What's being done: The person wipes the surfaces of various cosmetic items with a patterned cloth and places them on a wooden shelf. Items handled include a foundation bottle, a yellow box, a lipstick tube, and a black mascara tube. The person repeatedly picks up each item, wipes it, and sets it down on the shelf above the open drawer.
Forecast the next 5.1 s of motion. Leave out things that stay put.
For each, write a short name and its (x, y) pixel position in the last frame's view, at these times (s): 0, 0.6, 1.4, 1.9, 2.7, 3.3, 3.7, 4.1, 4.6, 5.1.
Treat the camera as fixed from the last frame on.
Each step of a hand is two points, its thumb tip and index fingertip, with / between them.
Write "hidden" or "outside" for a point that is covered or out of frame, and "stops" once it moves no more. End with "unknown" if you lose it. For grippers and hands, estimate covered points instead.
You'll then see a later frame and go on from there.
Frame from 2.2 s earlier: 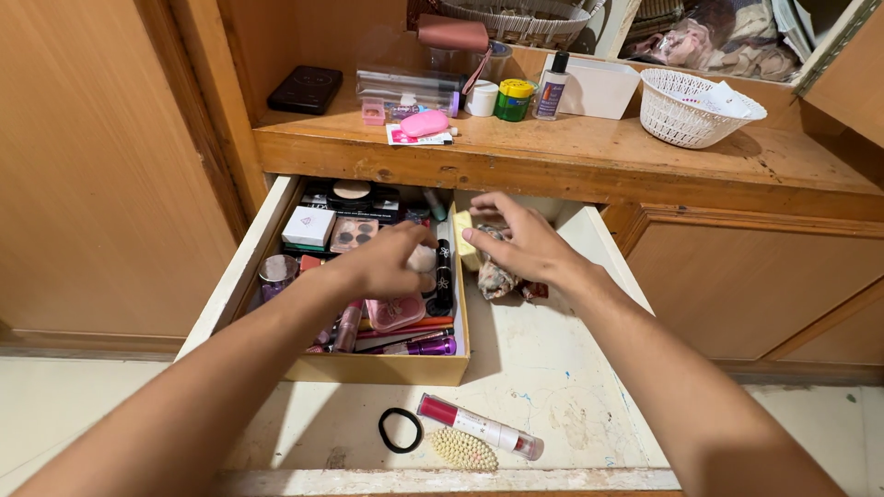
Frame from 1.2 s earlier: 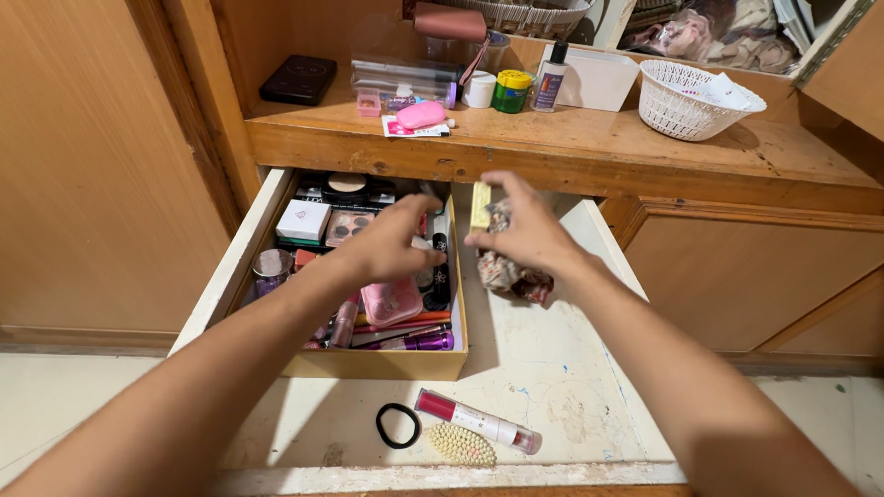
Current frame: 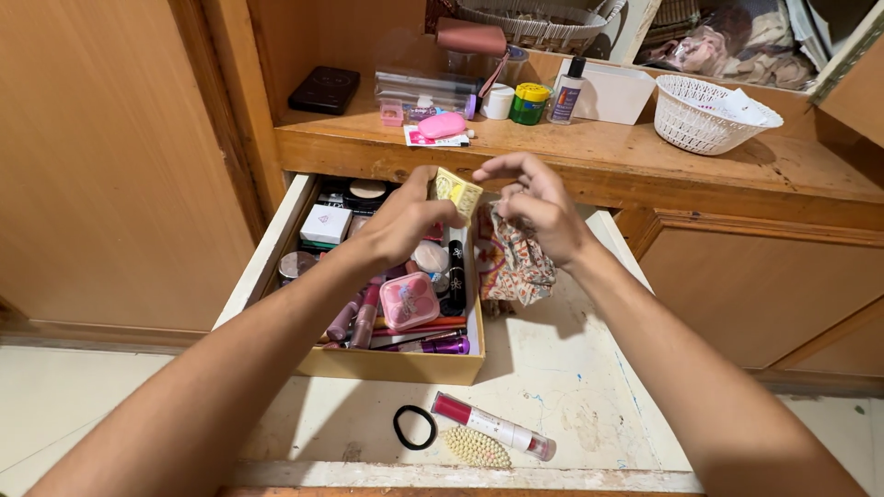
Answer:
small yellow box: (457, 195) (433, 178) (441, 183) (442, 203) (440, 196) (442, 192) (432, 179) (433, 194) (432, 208) (438, 211)
patterned cloth: (514, 262) (462, 216) (459, 239) (480, 222) (487, 240) (483, 238) (475, 239) (482, 237) (481, 227) (484, 216)
left hand: (455, 221)/(443, 187) (422, 162)/(458, 200) (427, 168)/(462, 213) (432, 172)/(446, 218) (458, 181)/(448, 222) (427, 172)/(434, 200) (435, 161)/(415, 186) (452, 179)/(432, 187) (447, 177)/(438, 186) (457, 186)/(437, 186)
right hand: (510, 204)/(489, 169) (475, 186)/(488, 137) (467, 200)/(459, 182) (488, 181)/(505, 143) (482, 201)/(503, 151) (486, 201)/(502, 157) (479, 202)/(494, 163) (481, 199)/(472, 180) (485, 187)/(488, 166) (492, 180)/(503, 153)

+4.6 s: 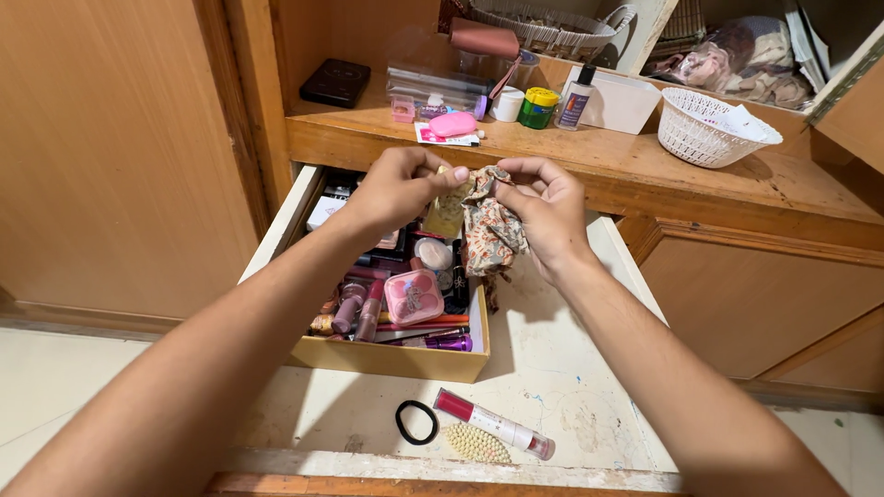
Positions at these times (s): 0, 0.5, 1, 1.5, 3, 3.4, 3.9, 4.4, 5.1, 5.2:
small yellow box: (445, 206) (451, 209) (446, 199) (441, 188) (465, 173) (464, 186) (465, 178) (468, 178) (464, 163) (463, 158)
patterned cloth: (492, 228) (494, 216) (477, 242) (476, 236) (499, 242) (500, 236) (501, 240) (502, 244) (502, 296) (528, 350)
left hand: (462, 176)/(451, 185) (472, 186)/(451, 184) (439, 219)/(446, 190) (434, 197)/(449, 167) (457, 163)/(473, 137) (460, 179)/(478, 152) (457, 169)/(474, 142) (457, 171)/(475, 140) (485, 182)/(460, 148) (481, 176)/(459, 149)
right hand: (498, 188)/(502, 167) (506, 182)/(518, 155) (470, 206)/(462, 185) (476, 209)/(472, 180) (506, 183)/(498, 160) (505, 179)/(497, 158) (502, 187)/(493, 166) (506, 190)/(498, 171) (467, 205)/(479, 155) (472, 202)/(485, 151)

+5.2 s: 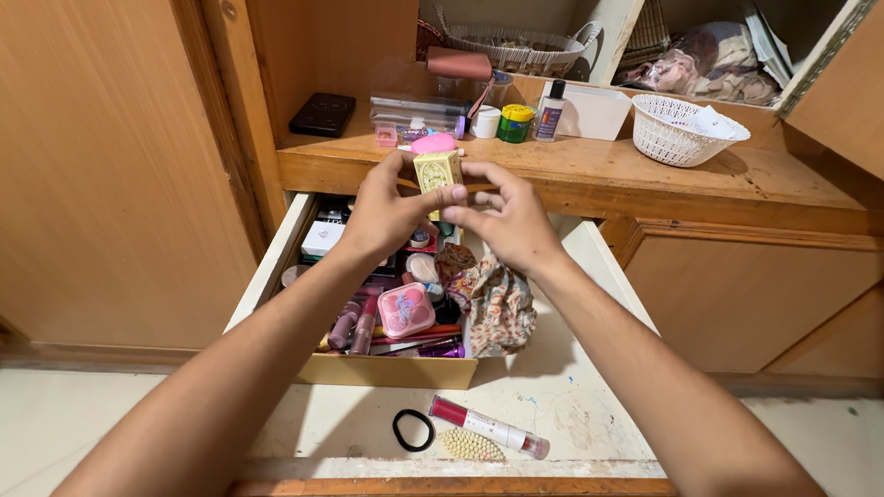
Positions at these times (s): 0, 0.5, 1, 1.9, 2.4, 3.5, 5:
small yellow box: (438, 177) (487, 159) (511, 127) (500, 119) (497, 118) (495, 108) (496, 120)
left hand: (454, 192)/(434, 169) (479, 180)/(474, 159) (500, 137)/(494, 117) (493, 138)/(490, 136) (495, 140)/(486, 142) (495, 138)/(491, 106) (396, 187)/(406, 160)
right hand: (450, 216)/(458, 169) (498, 183)/(500, 155) (516, 151)/(524, 131) (504, 137)/(509, 135) (501, 136)/(509, 138) (508, 134)/(510, 138) (461, 184)/(465, 166)

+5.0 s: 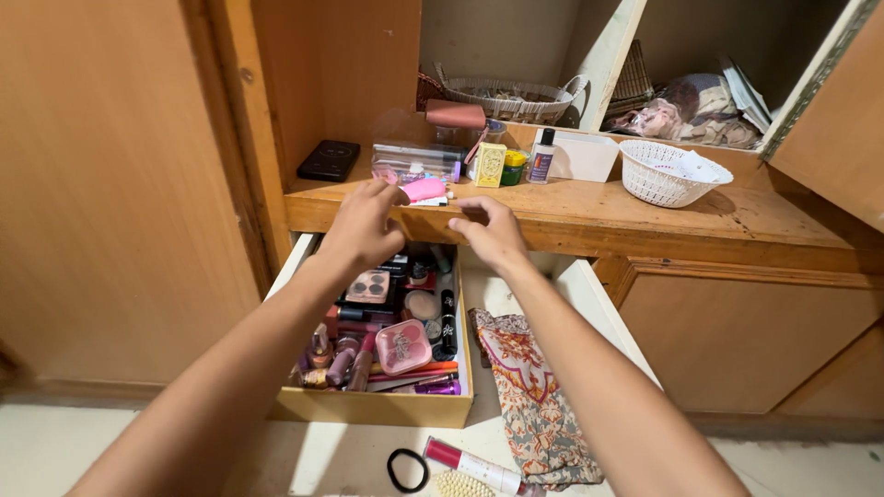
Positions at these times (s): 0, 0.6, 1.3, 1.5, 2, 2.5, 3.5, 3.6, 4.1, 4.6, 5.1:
patterned cloth: (533, 398) (533, 398) (522, 349) (522, 335) (514, 343) stops
small foundation bottle with gold cap: (320, 347) (320, 347) (320, 347) (320, 347) (320, 347) (320, 347) (336, 322) (352, 306) (380, 279) (441, 213) (478, 181)
left hand: (390, 226)/(401, 200) (377, 286)/(384, 279) (377, 289)/(379, 285) (376, 291)/(375, 284) (345, 303)/(343, 303) (327, 324)/(329, 320) (354, 299)/(353, 284) (367, 287)/(362, 275) (380, 243)/(383, 225) (404, 234)/(396, 219) (460, 201)/(460, 192)
right hand: (454, 222)/(458, 204) (466, 279)/(456, 273) (504, 296)/(497, 270) (512, 285)/(498, 251) (393, 281)/(380, 268) (351, 333)/(343, 307) (345, 327)/(359, 283) (341, 327)/(364, 275) (366, 292)/(374, 276) (423, 237)/(432, 224) (469, 201)/(484, 184)

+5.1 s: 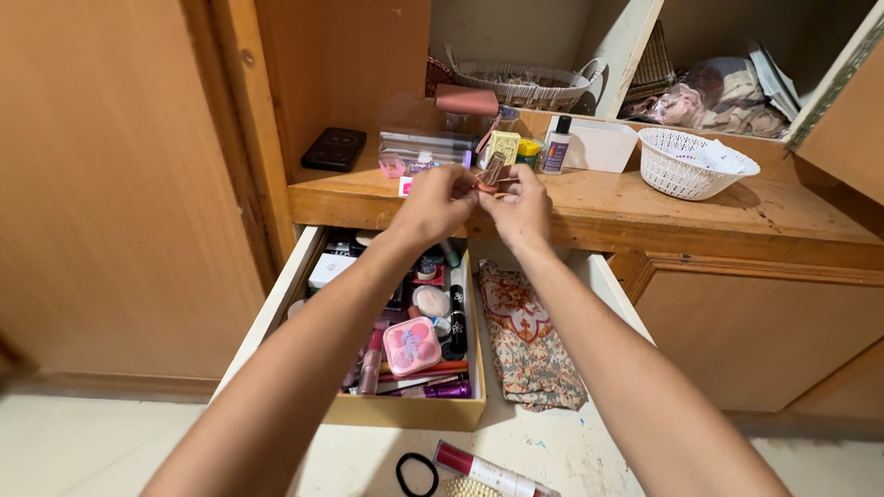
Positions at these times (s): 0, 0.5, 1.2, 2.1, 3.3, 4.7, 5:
small foundation bottle with gold cap: (490, 174) (489, 164) (483, 156) stops
left hand: (473, 195)/(473, 186) (478, 195)/(484, 181) (480, 191)/(480, 172) (485, 194)/(478, 176) (485, 201)/(489, 180) (421, 222)/(427, 192) (390, 253)/(388, 236)
right hand: (481, 194)/(498, 177) (495, 184)/(500, 169) (493, 178)/(495, 160) (493, 183)/(494, 160) (492, 193)/(484, 179) (477, 215)/(477, 196) (470, 215)/(456, 215)

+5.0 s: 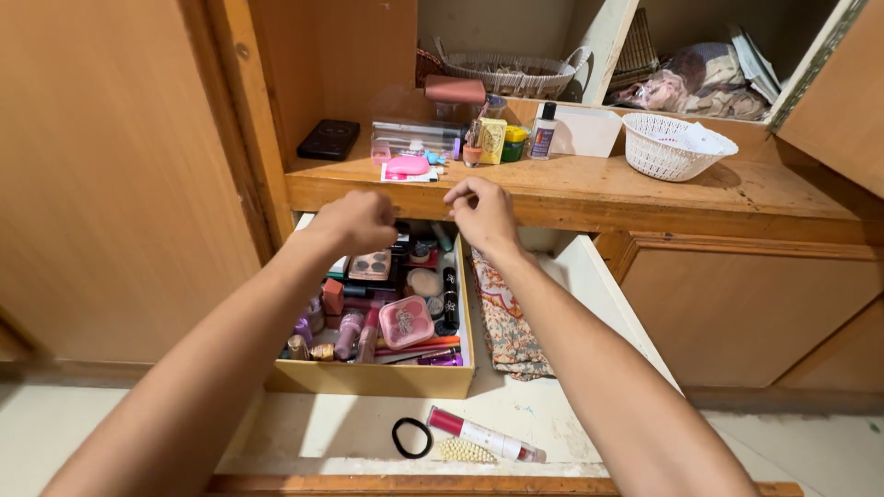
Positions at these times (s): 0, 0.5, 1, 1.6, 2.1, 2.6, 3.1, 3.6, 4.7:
patterned cloth: (510, 324) (510, 324) (510, 324) (508, 314) (481, 266) (480, 283) (473, 290) (464, 281) (462, 290)
coral rectangular lipstick tube: (331, 297) hidden hidden (392, 251) (427, 203) (425, 201) (421, 200) (414, 200) (404, 192)
left hand: (385, 236)/(384, 221) (331, 323)/(343, 301) (350, 307)/(351, 289) (393, 274)/(387, 240) (421, 214)/(417, 191) (419, 206)/(423, 188) (418, 209)/(414, 187) (419, 209)/(412, 187) (409, 197)/(401, 183)
right hand: (461, 199)/(448, 199) (417, 238)/(407, 239) (475, 255)/(466, 251) (491, 280)/(507, 251) (478, 208)/(469, 196) (451, 224)/(448, 201) (445, 231)/(444, 205) (440, 221)/(435, 187) (439, 230)/(425, 197)

